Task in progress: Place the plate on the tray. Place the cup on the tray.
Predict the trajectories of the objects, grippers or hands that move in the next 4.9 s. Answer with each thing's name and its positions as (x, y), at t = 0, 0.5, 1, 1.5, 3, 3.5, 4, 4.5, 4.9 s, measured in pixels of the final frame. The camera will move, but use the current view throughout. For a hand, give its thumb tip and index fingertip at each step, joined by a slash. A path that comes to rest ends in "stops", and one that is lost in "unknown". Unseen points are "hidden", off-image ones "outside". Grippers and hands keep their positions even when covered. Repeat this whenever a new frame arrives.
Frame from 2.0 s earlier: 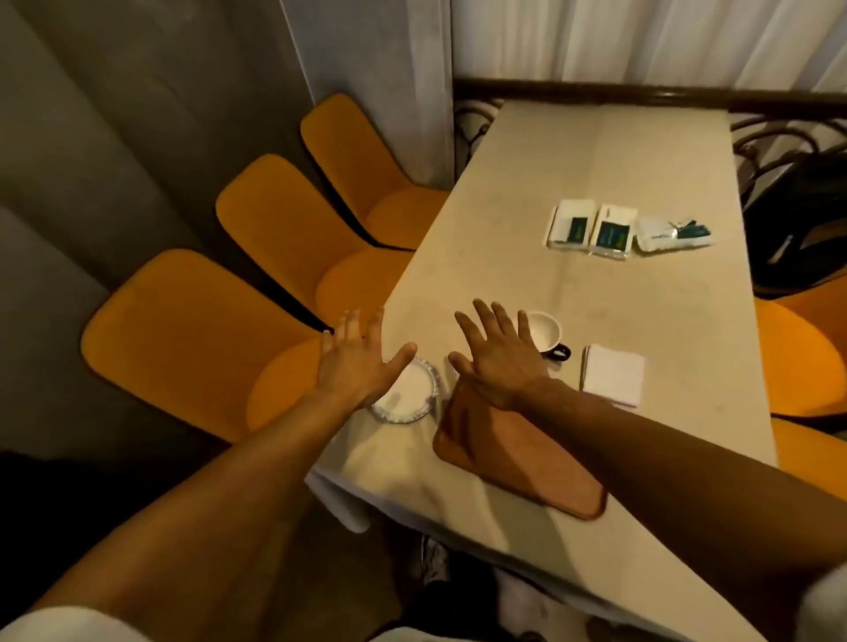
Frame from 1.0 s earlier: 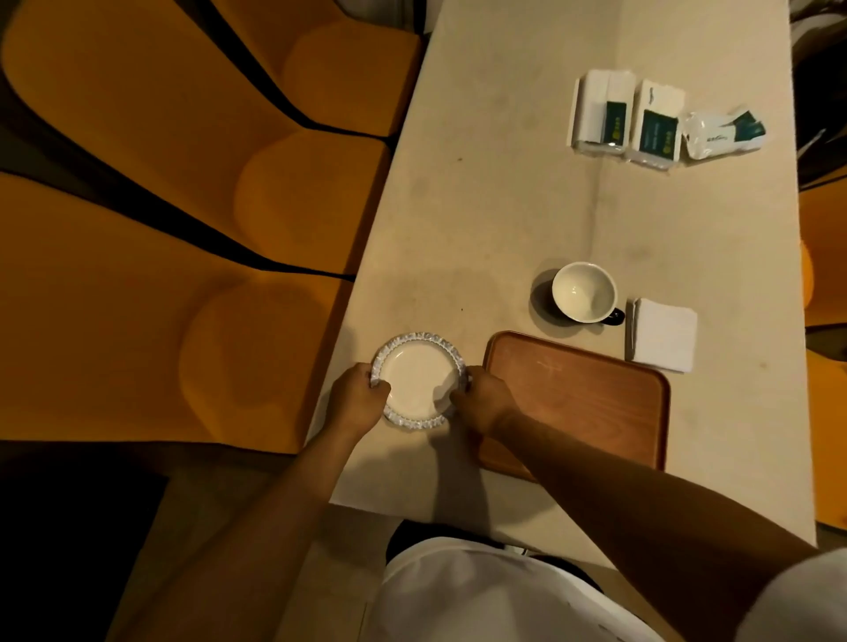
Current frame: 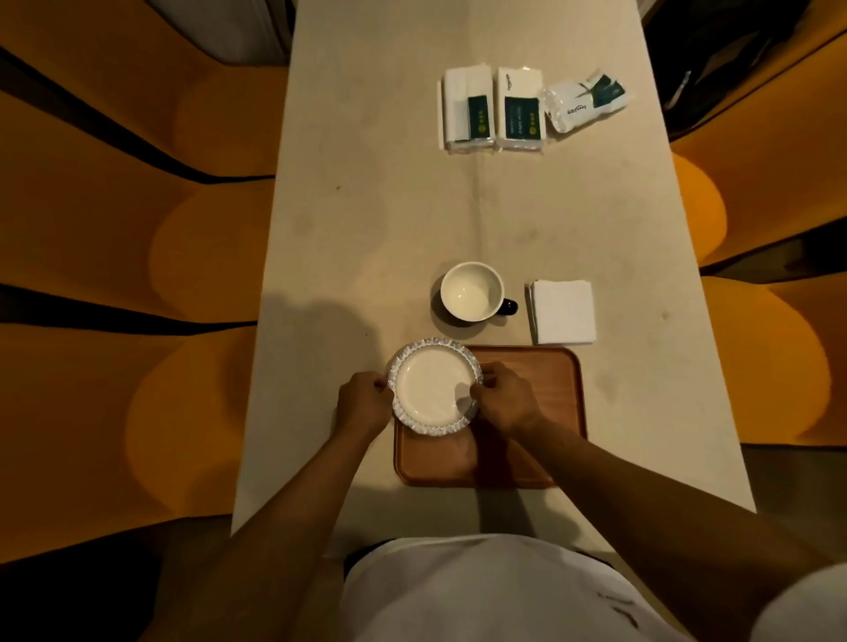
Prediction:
dark cup with white interior: (472, 293) (472, 293) (472, 293) (472, 293) (553, 368) (559, 370) (553, 366) stops
left hand: (386, 392)/(394, 394) (389, 394)/(393, 397) (390, 392)/(394, 391) (395, 348)/(387, 341) (521, 371)/(521, 357) (532, 374)/(527, 358) (531, 372)/(524, 354) (523, 356)/(520, 352) (525, 313)/(530, 314)
right hand: (470, 385)/(475, 370) (473, 381)/(477, 367) (471, 379)/(475, 363) (506, 331)/(509, 325) (592, 379)/(578, 347) (596, 374)/(584, 348) (583, 372)/(574, 346) (587, 373)/(580, 347) (617, 338)/(608, 336)

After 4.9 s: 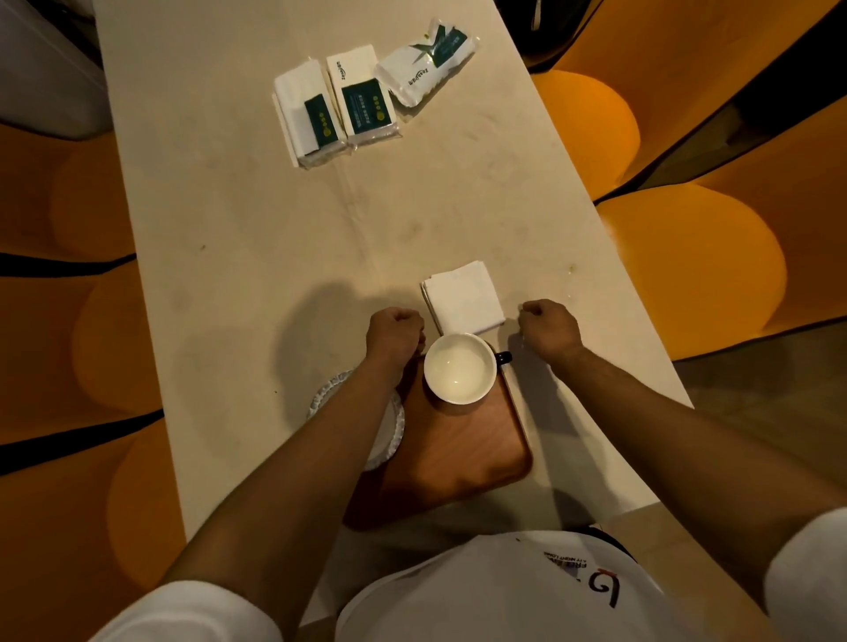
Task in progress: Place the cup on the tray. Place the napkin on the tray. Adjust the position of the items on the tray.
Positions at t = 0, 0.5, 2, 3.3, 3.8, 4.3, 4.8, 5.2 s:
white folded napkin stack: (463, 299) (459, 298) (454, 466) (480, 442) stops
left hand: (419, 321)/(425, 320) (442, 322)/(436, 313) (418, 485)/(420, 463) (444, 465)/(429, 437) (455, 477)/(448, 439) (382, 486)/(390, 471) (318, 456)/(314, 445) (316, 450)/(317, 443)
right hand: (522, 313)/(518, 310) (484, 294)/(488, 309) (482, 478)/(486, 474) (522, 476)/(512, 428) (516, 491)/(510, 449) (453, 451)/(437, 443) (399, 431)/(394, 429) (396, 418)/(393, 406)

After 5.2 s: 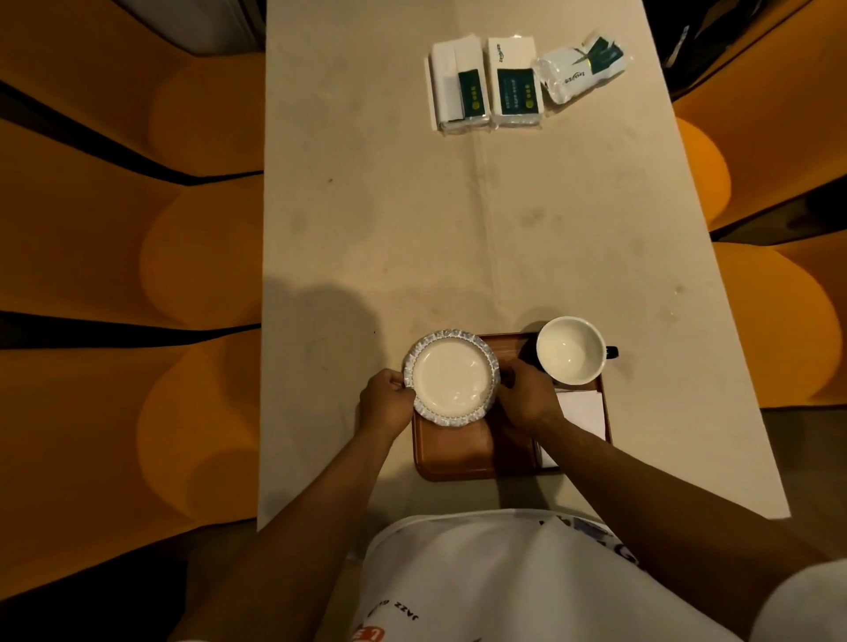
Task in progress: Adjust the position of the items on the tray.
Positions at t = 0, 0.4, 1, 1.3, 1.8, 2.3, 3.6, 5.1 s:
white plate with patterned rim: (451, 377) (452, 386) (455, 429) (455, 437) stops
dark cup with white interior: (570, 351) (570, 351) (570, 351) (570, 351) (570, 351) (570, 351) (537, 352) (504, 355)
left hand: (409, 394)/(411, 387) (408, 400)/(409, 393) (412, 447)/(413, 438) (412, 454)/(412, 444) (410, 446)/(408, 439) (490, 356)/(493, 357) (500, 359)/(501, 337) (570, 415)/(578, 391)
right hand: (495, 382)/(492, 371) (492, 395)/(489, 385) (497, 438)/(500, 423) (498, 446)/(500, 431) (499, 444)/(499, 435) (618, 368)/(620, 350) (574, 364)/(557, 338) (619, 436)/(608, 428)

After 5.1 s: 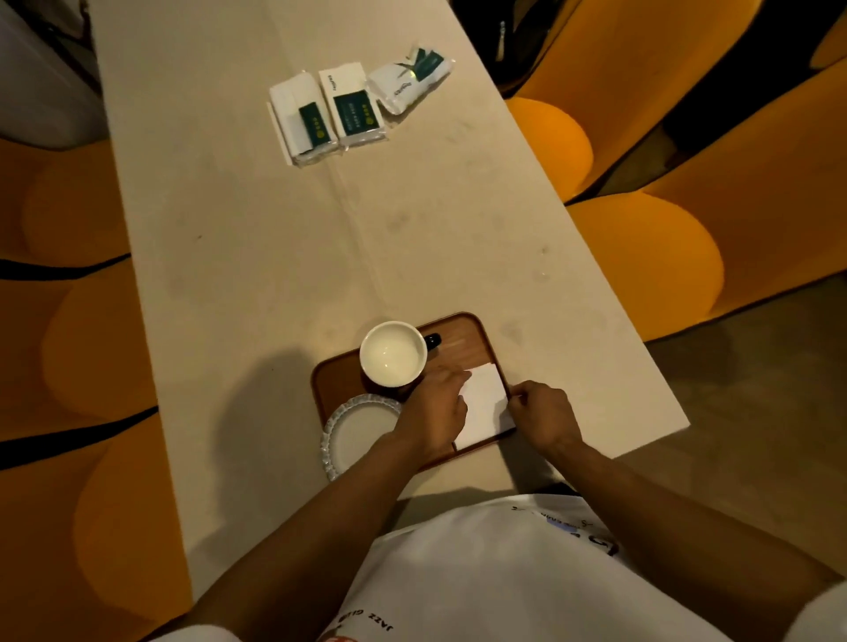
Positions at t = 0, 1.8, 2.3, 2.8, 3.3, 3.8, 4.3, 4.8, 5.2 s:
white folded napkin stack: (475, 406) (465, 403) stops
left hand: (462, 393)/(467, 369) (450, 431)/(451, 385) (458, 422)/(440, 383) (463, 426)/(447, 392) (480, 428)/(455, 378) (477, 435)/(454, 374) (453, 423)/(442, 393) (467, 421)/(445, 397) (467, 431)/(447, 400)
right hand: (517, 398)/(510, 394) (490, 413)/(488, 384) (491, 396)/(482, 378) (482, 398)/(474, 372) (474, 431)/(465, 365) (467, 441)/(461, 359) (488, 424)/(485, 384) (483, 421)/(487, 392) (480, 428)/(485, 392)

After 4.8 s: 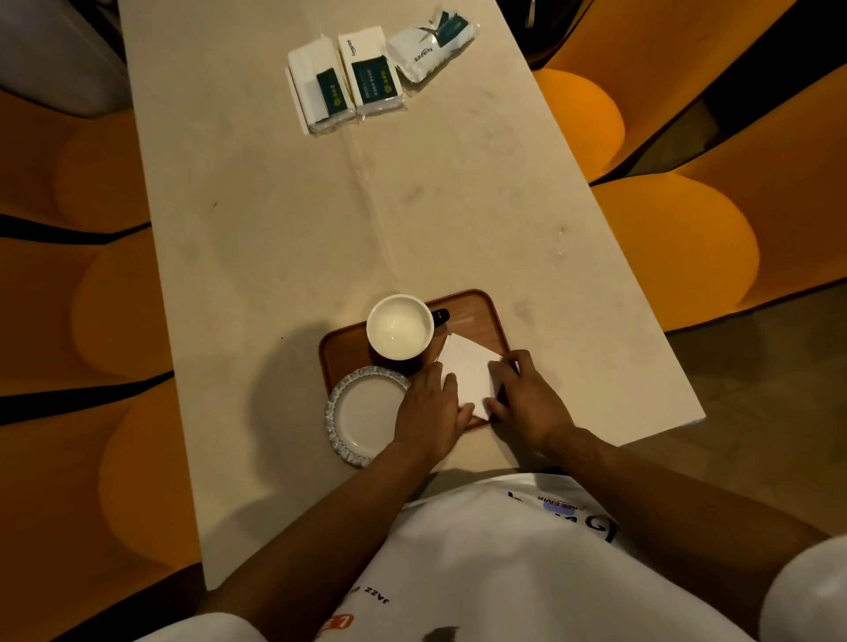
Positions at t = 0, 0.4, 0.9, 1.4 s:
left hand: (471, 399)/(450, 374) (470, 408)/(452, 377) (451, 423)/(435, 386) (408, 438)/(372, 402)
right hand: (487, 399)/(492, 370) (483, 407)/(491, 371) (480, 403)/(495, 377) (458, 421)/(470, 373)

